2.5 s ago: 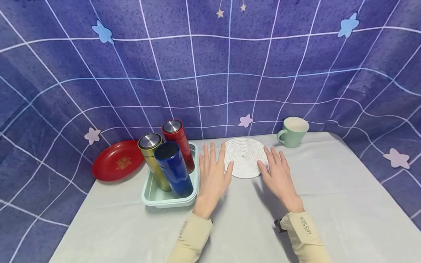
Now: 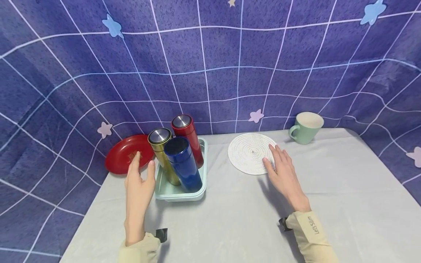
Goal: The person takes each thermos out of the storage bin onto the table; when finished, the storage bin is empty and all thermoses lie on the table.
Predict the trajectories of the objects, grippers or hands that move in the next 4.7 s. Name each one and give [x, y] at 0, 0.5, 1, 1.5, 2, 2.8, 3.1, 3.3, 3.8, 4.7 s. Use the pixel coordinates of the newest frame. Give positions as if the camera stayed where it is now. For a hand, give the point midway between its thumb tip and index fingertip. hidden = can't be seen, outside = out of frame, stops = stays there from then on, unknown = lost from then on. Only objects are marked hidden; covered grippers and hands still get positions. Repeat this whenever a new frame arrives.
blue thermos: [184, 165] [184, 165] [184, 165] [184, 165] [184, 165] [184, 165] [178, 159] [178, 159] [186, 157] [237, 144]
left hand: [142, 157] [149, 178] [153, 183] stops
right hand: [263, 152] [264, 149] [260, 148] [243, 151] [216, 156] [186, 157] [178, 160] [177, 162] [183, 159] [235, 146]

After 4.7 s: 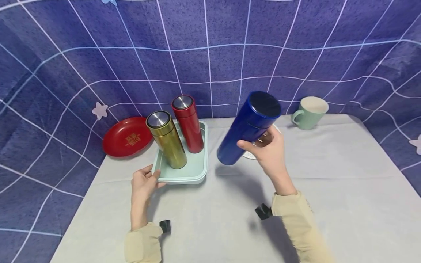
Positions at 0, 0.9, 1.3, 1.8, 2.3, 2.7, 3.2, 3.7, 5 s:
blue thermos: [246, 129] [309, 145] stops
right hand: [240, 132] [301, 142] [299, 144] [300, 143] [309, 144] [311, 158] [290, 172] [261, 156] [199, 122]

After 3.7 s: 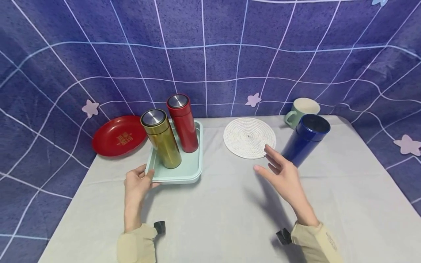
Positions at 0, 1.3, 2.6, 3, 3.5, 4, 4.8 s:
red thermos: [184, 125] [184, 125] [189, 118] [205, 113] [235, 128] [258, 140] [266, 150]
right hand: [256, 156] [194, 121] [180, 116] [197, 113] [226, 129] [249, 140] [258, 149]

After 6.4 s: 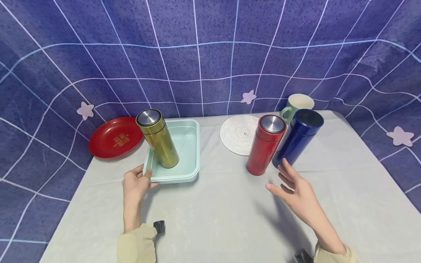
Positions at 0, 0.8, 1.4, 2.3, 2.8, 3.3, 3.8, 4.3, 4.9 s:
gold thermos: [159, 140] [159, 140] [159, 140] [159, 140] [157, 139] [162, 141] [174, 137] [199, 131] [231, 134]
right hand: [271, 171] [235, 170] [203, 142] [160, 132] [148, 134] [152, 137] [166, 132] [192, 128] [222, 134]

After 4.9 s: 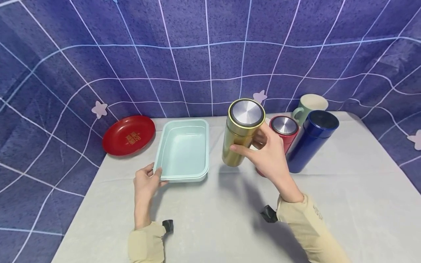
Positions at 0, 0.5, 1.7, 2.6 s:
gold thermos: [241, 134] [238, 144] [237, 147] [237, 148]
right hand: [232, 135] [231, 144] [230, 144] [241, 166]

